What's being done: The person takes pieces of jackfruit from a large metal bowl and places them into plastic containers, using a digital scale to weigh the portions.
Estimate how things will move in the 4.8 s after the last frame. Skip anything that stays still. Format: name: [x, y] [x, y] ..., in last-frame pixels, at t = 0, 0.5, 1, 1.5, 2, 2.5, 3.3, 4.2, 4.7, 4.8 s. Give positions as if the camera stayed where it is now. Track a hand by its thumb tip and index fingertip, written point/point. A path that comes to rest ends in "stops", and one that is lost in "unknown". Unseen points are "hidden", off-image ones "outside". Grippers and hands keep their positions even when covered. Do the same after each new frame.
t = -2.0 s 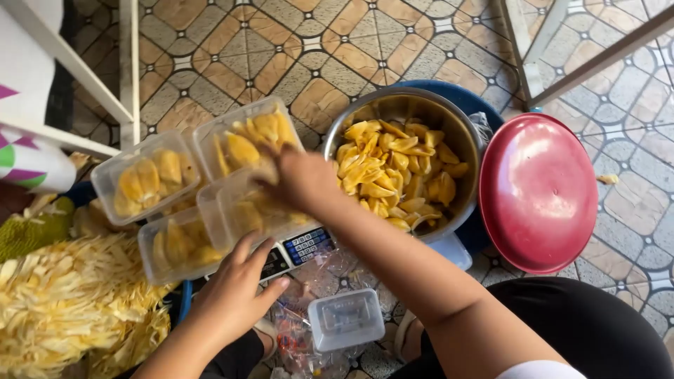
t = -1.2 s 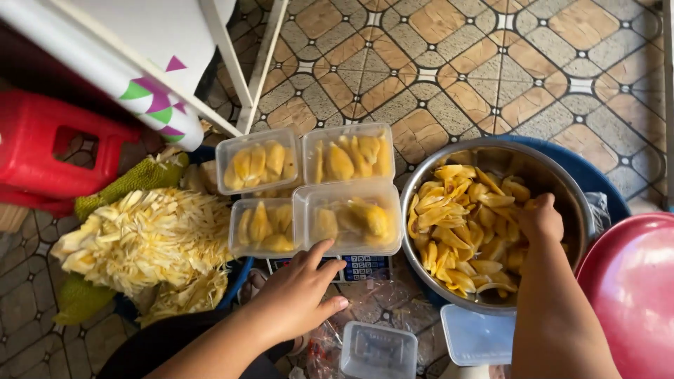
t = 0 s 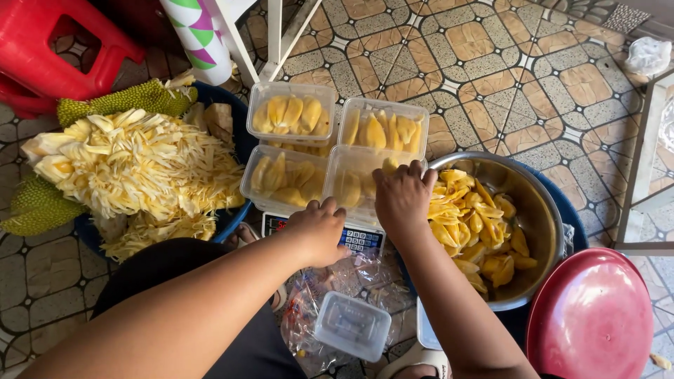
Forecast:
long jackfruit piece: [389, 168] [375, 179] stops
slender jackfruit pieces: hidden hidden hidden hidden hidden [489, 182] [351, 179] stops
yellow jackfruit piece: hidden hidden hidden hidden hidden hidden hidden hidden [502, 204] [520, 198]
left hand: [349, 248]/[339, 214] [347, 253]/[347, 213] [353, 252]/[361, 215] [355, 247]/[362, 212] [359, 246]/[365, 211] [350, 257]/[352, 219] [359, 261]/[351, 224] [330, 290]/[343, 274] [350, 285]/[353, 244] [350, 277]/[352, 236]
right hand: [389, 188]/[383, 187] [401, 160]/[407, 145] [523, 230]/[523, 216] [508, 223]/[504, 227] [477, 222]/[488, 230] [476, 190]/[480, 178] [363, 180]/[372, 144] [515, 225]/[520, 213] [486, 206]/[502, 210] [510, 200]/[524, 194]

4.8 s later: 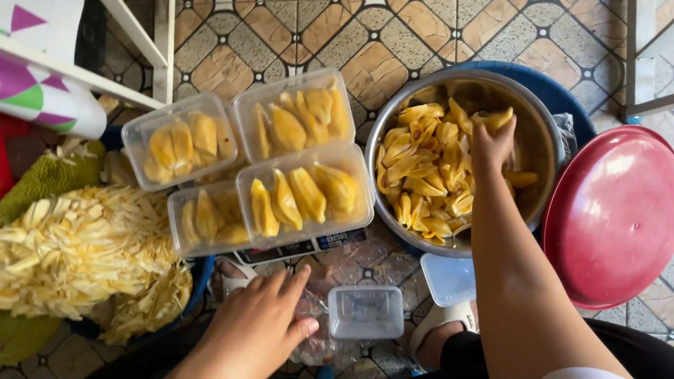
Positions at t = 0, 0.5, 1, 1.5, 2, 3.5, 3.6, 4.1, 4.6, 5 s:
yellow jackfruit piece: [493, 119] [323, 194] [290, 208] [294, 194] [301, 190] [318, 195] stops
rounded jackfruit piece: hidden hidden hidden hidden hidden hidden hidden [438, 102] [351, 150] [284, 188]
left hand: [317, 321]/[306, 266] [304, 306]/[286, 252] [307, 302]/[292, 254] [308, 299]/[289, 248] [318, 296]/[291, 239] [309, 298]/[308, 280] [312, 301]/[313, 283] [315, 331]/[307, 271] [306, 332]/[296, 282] [290, 336]/[286, 284]
right hand: [482, 126]/[497, 112] [345, 192]/[317, 190] [296, 222]/[292, 181] [306, 200]/[316, 174] [322, 176]/[330, 163] [462, 143]/[476, 129] [470, 143]/[476, 133] [432, 83]/[426, 78] [239, 184]/[281, 167] [286, 200]/[280, 182]

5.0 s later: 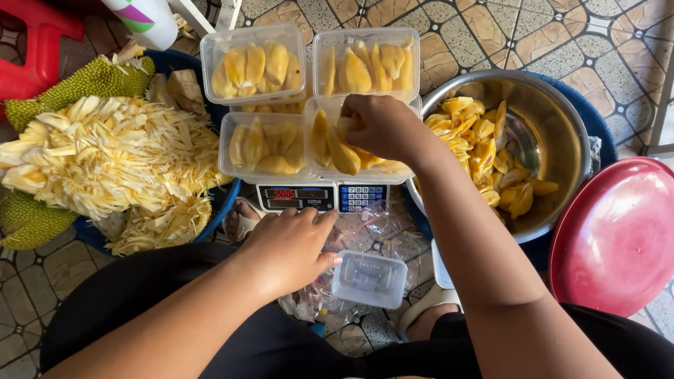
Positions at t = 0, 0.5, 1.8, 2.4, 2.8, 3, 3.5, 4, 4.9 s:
rounded jackfruit piece: [348, 128] [351, 134] [356, 156] [359, 137] stops
yellow jackfruit piece: hidden hidden hidden hidden hidden hidden [360, 132] [499, 116] hidden
left hand: [334, 254]/[334, 212] [335, 250]/[333, 210] [342, 256]/[335, 211] [342, 257]/[335, 210] [340, 251]/[335, 217] [337, 251]/[330, 218] [368, 277]/[362, 240] [363, 281]/[351, 241] [351, 262]/[351, 219]
right hand: [351, 137]/[347, 121] [335, 132]/[347, 116] [349, 153]/[329, 140] [352, 98]/[347, 92] [343, 164]/[329, 136] [339, 159]/[334, 128] [358, 150]/[349, 121] [504, 101]/[508, 91] [455, 185]/[455, 175]

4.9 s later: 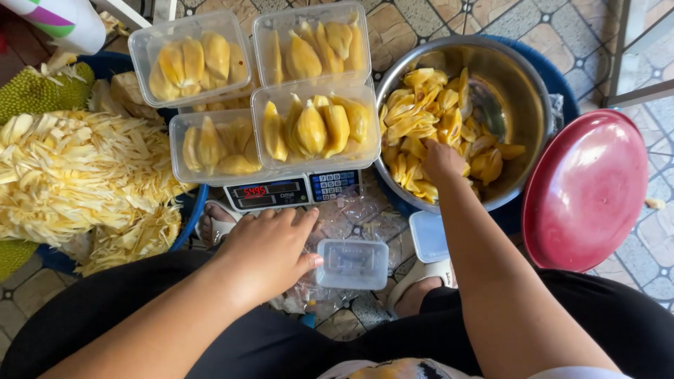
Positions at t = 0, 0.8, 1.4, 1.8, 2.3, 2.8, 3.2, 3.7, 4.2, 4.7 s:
thin jackfruit piece: hidden [451, 120] [467, 59] [468, 62] [330, 70] [297, 104] stops
left hand: [317, 259]/[313, 214] [323, 257]/[323, 215] [327, 258]/[316, 215] [323, 261]/[312, 220] [331, 266]/[316, 226] [329, 272]/[322, 219] [385, 262]/[382, 247] [410, 229]/[416, 214] [413, 232]/[419, 212] [420, 230]/[421, 218]
right hand: [424, 161]/[424, 150] [430, 130]/[454, 116] [458, 48]/[455, 48] [468, 50]/[453, 55] [321, 70]/[320, 64] [293, 117]/[291, 86] [441, 98]/[439, 95] [483, 128]/[483, 123] [425, 158]/[421, 143] [411, 168]/[415, 171]

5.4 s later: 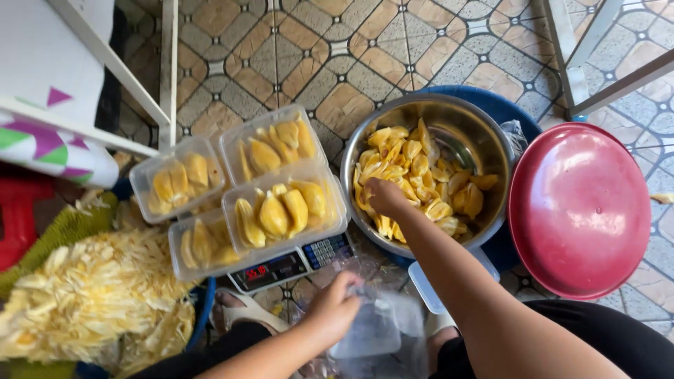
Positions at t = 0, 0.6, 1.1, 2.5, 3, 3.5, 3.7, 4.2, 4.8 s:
clear plastic lid: [381, 318] [300, 350] [299, 365] [284, 208] [283, 206] [285, 206] [284, 209] [290, 207] [290, 205]
left hand: [359, 298]/[363, 288] [277, 353]/[291, 331] [282, 353]/[293, 339] [256, 265]/[255, 250] [275, 264]/[250, 236] [270, 233]/[223, 206] [269, 238]/[224, 214] [299, 227]/[263, 172] [314, 243]/[270, 171]
right hand: [373, 198]/[366, 188] [365, 216]/[362, 207] [338, 151]/[337, 140] [319, 169]/[315, 157] [315, 161]/[315, 158] [318, 158]/[320, 164] [312, 156]/[318, 163] stops

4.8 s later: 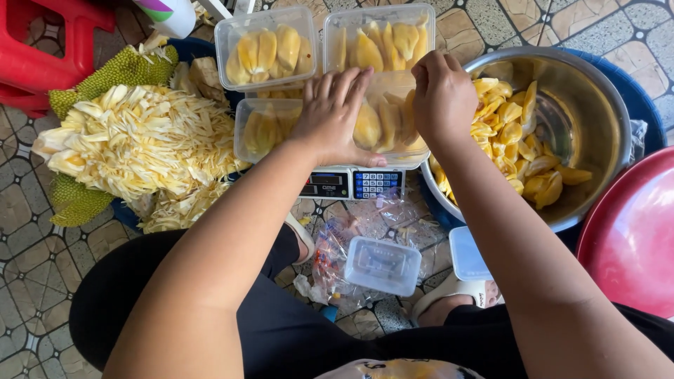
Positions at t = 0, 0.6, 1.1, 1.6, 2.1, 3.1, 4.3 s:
left hand: [384, 164]/[370, 68] [385, 159]/[372, 71] [385, 164]/[374, 73] [385, 157]/[378, 64] [403, 220]/[399, 206] [365, 225]/[368, 225] [360, 217]/[367, 218]
right hand: [427, 66]/[422, 74] [433, 82]/[431, 82] [421, 86]/[432, 75] [428, 74]/[434, 77] [473, 70]/[469, 72] [467, 93]/[452, 106] [373, 120]/[376, 119]

